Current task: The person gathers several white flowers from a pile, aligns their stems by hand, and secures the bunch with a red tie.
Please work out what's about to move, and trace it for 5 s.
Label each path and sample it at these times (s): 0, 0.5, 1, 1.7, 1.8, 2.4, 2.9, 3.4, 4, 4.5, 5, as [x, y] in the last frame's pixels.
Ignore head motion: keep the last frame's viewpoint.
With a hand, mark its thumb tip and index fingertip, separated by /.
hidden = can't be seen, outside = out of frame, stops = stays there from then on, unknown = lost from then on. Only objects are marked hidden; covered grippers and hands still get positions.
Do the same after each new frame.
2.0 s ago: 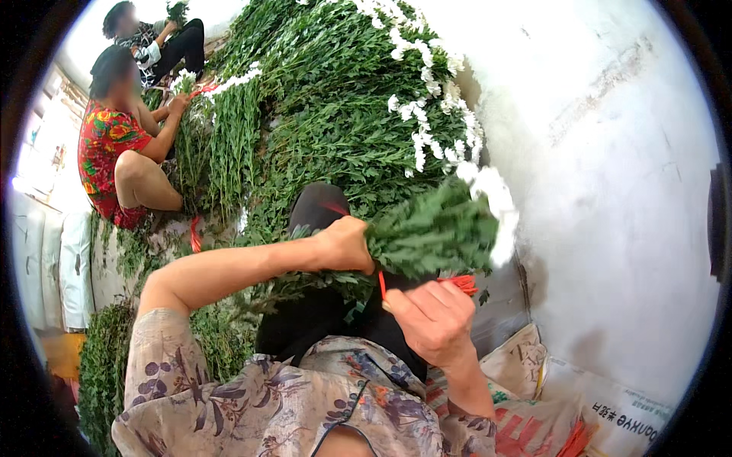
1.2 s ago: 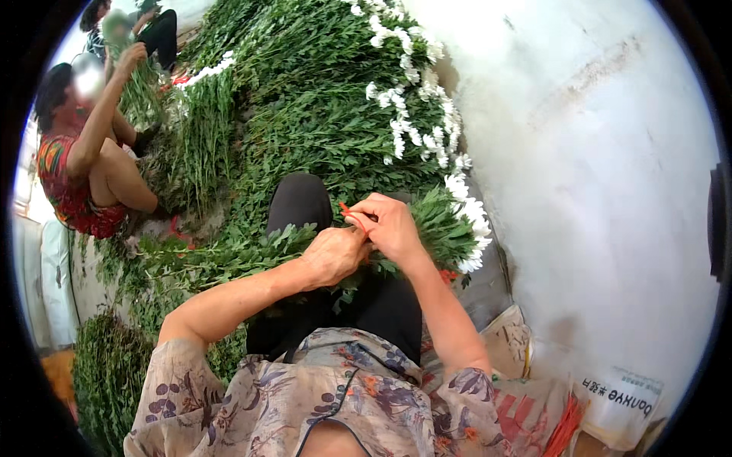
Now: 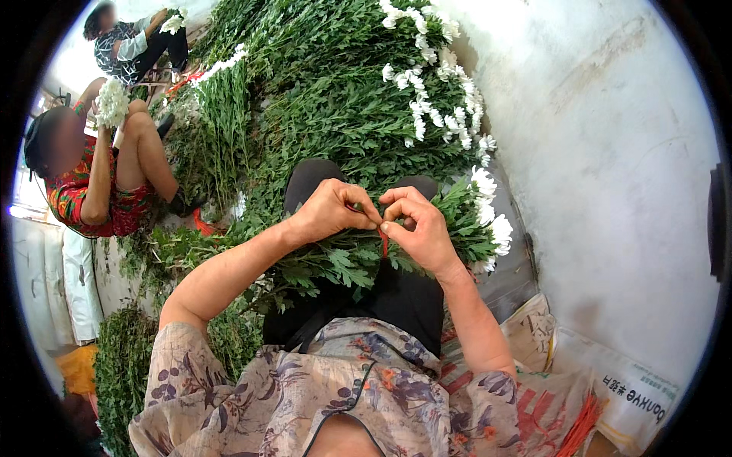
tied bunch of white chrysanthemums: [360, 242] [360, 242] [360, 242] [360, 242] [360, 242] [360, 242] [360, 242] [374, 241] [390, 204] [353, 179] [85, 302]
red plastic tie: [383, 234] [386, 231] [380, 236] [377, 236] [378, 239] [375, 248] [379, 239] [370, 244] [367, 197] [391, 140] [257, 394]
left hand: [369, 223]/[377, 217] [384, 216]/[379, 212] [383, 201]/[372, 216] [385, 238]/[384, 233] [384, 232]/[385, 231] [374, 235]/[377, 229] [379, 223]/[372, 218] [363, 273]/[385, 213] [351, 235]/[376, 172] [357, 176]/[353, 166] [90, 297]/[91, 298]
right hand: [388, 226]/[394, 222] [398, 213]/[399, 213] [400, 241]/[404, 239] [395, 226]/[401, 223] [399, 228]/[404, 224] [391, 236]/[395, 229] [401, 224]/[404, 219] [398, 239]/[407, 230] [412, 195]/[402, 166] [441, 131]/[423, 110] [411, 130]/[392, 129]

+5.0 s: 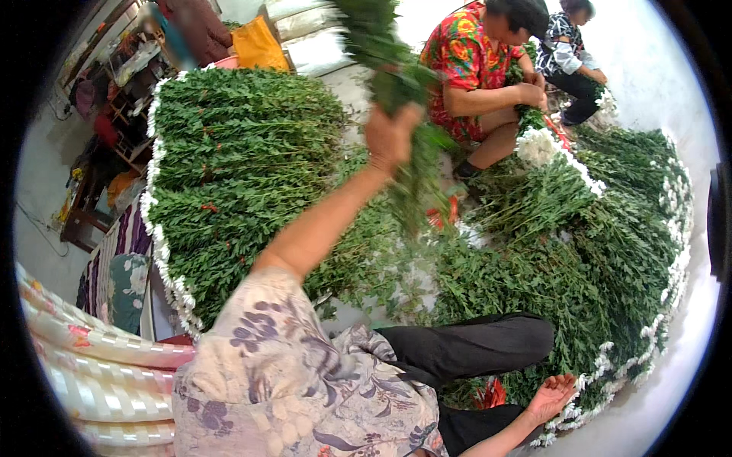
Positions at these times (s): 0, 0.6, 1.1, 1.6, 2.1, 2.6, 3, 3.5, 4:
tied bunch of white chrysanthemums: [395, 91] [231, 231] [239, 201] [239, 201] hidden hidden hidden hidden hidden
red plastic tie: [339, 318] [198, 224] hidden hidden hidden hidden hidden hidden hidden
loose bunch of white chrysanthemums: hidden hidden hidden hidden [533, 377] [528, 384] [543, 383] [544, 402] [521, 415]
left hand: [419, 110]/[407, 104] [218, 205]/[224, 221] [219, 172]/[216, 179] [331, 169]/[329, 171] [534, 349]/[534, 342] [521, 363]/[524, 362] [530, 353]/[530, 356] [531, 365]/[528, 355] [528, 382]/[525, 375]
right hand: [574, 390]/[573, 376] [565, 383]/[561, 373] [554, 406]/[551, 397] [489, 378]/[490, 374] [469, 388]/[474, 388] [500, 388]/[501, 388] [534, 400]/[535, 394] [546, 423]/[546, 421] [522, 408]/[521, 400]

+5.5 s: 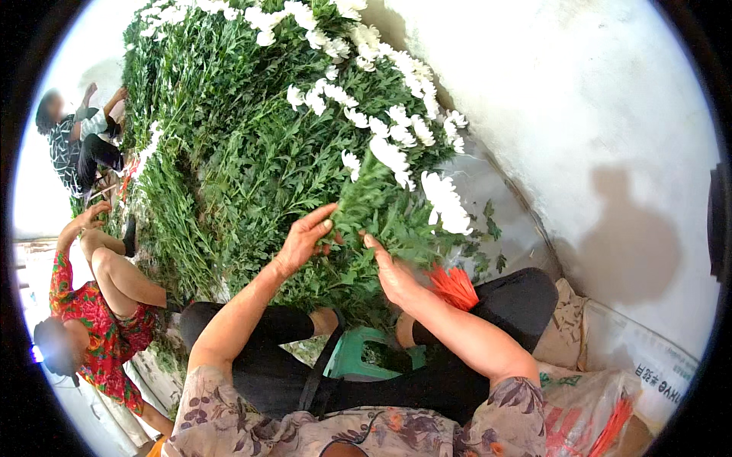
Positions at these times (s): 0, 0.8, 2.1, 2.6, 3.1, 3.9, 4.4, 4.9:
loose bunch of white chrysanthemums: [377, 234] [396, 274] [383, 245] [402, 215] [396, 217] [378, 222] [387, 266] [432, 331]
left hand: [330, 224]/[337, 209] [330, 241]/[335, 225] [349, 212]/[343, 193] [349, 245]/[357, 228] [357, 256]/[361, 241] [353, 266]/[358, 259] [330, 249]/[345, 254] [390, 277]/[387, 270]
right hand: [372, 242]/[365, 240] [409, 258]/[395, 261] [382, 245]/[361, 247] [404, 223]/[401, 206] [396, 226]/[393, 205] [375, 252]/[375, 219] [372, 270]/[364, 255] [414, 351]/[426, 339]

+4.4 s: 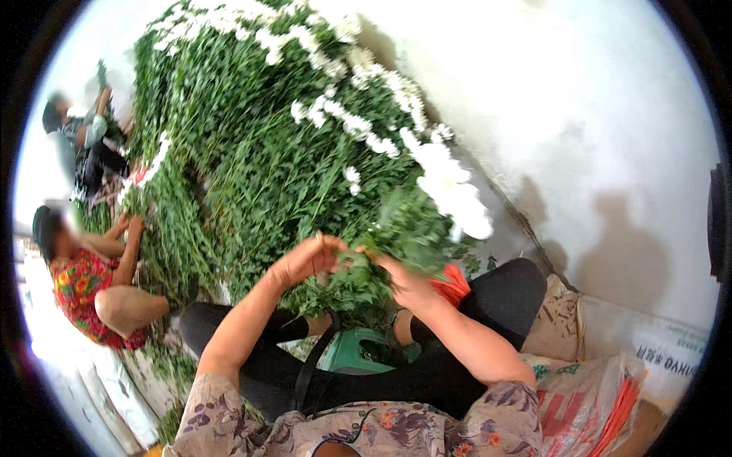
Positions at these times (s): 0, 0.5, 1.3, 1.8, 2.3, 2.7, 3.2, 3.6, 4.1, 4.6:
loose bunch of white chrysanthemums: [383, 251] [429, 309] [425, 281] [419, 259] [383, 232] [381, 224] [383, 234] [383, 240] [387, 242] [404, 253]
left hand: [331, 242]/[345, 249] [388, 277]/[384, 272] [337, 206]/[332, 197] [326, 257]/[329, 243] [339, 257]/[338, 258] [351, 258]/[349, 244] [355, 254]/[348, 230] [367, 252]/[335, 195] [356, 225]/[344, 219] [375, 252]/[385, 232]
right hand: [370, 258]/[362, 245] [409, 326]/[421, 318] [421, 286]/[416, 275] [412, 256]/[407, 247] [379, 257]/[376, 245] [372, 242]/[359, 238] [373, 248]/[361, 243] [356, 262]/[358, 232] [368, 251]/[365, 241] [393, 254]/[386, 246]

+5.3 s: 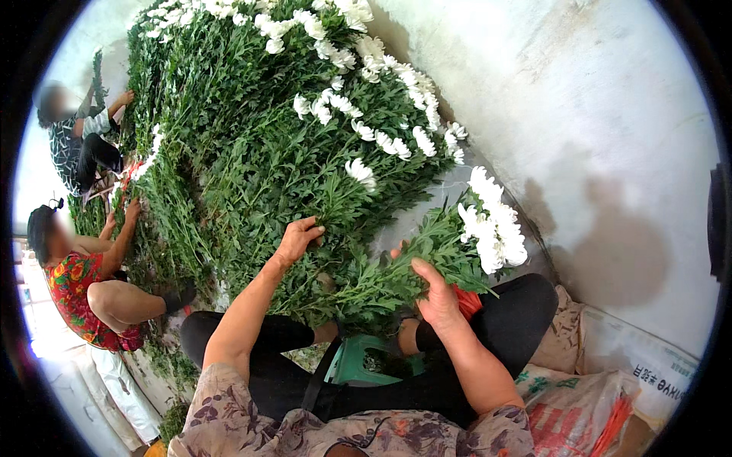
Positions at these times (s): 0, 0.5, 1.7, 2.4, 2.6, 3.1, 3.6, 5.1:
loose bunch of white chrysanthemums: [412, 268] [408, 270] [390, 260] [416, 273] [417, 271] [428, 275] [434, 274] [427, 274]
left hand: [322, 228]/[323, 228] [277, 174]/[262, 161] [360, 285]/[355, 280] [309, 202]/[301, 188] [312, 219]/[312, 211] [332, 234]/[328, 226] [330, 249]/[333, 235] [316, 274]/[310, 270]
right hand: [417, 262]/[406, 245] [414, 263]/[403, 249] [378, 279]/[372, 261] [425, 264]/[412, 253] [426, 263]/[412, 252] [444, 270]/[433, 252] [446, 275]/[441, 252] [437, 274]/[429, 250]

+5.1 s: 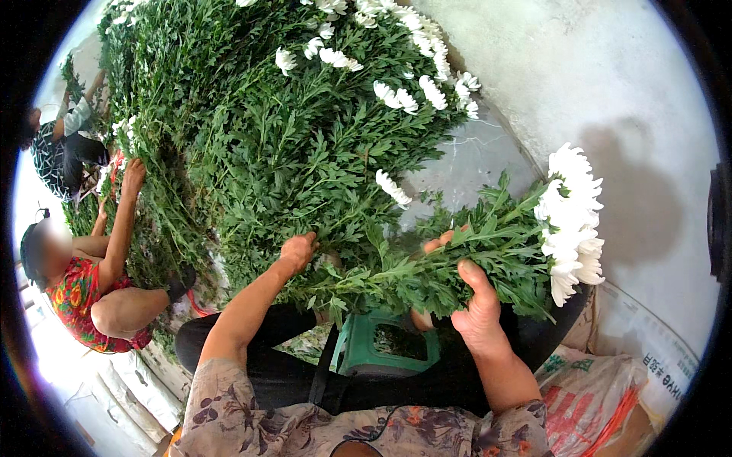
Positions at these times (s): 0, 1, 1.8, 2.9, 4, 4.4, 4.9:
loose bunch of white chrysanthemums: [448, 263] [426, 237] [415, 232] [428, 249] [424, 218] [402, 219] [395, 209]
left hand: [319, 246]/[312, 241] [375, 286]/[375, 282] [383, 271]/[369, 227] [215, 264]/[218, 257] [303, 207]/[302, 194] [347, 259]/[337, 255] [347, 234]/[320, 204]
right hand: [460, 265]/[450, 231] [401, 225]/[398, 211] [399, 238]/[400, 216] [449, 241]/[429, 220] [411, 246]/[408, 207] [404, 249]/[396, 221] [401, 248]/[392, 223]

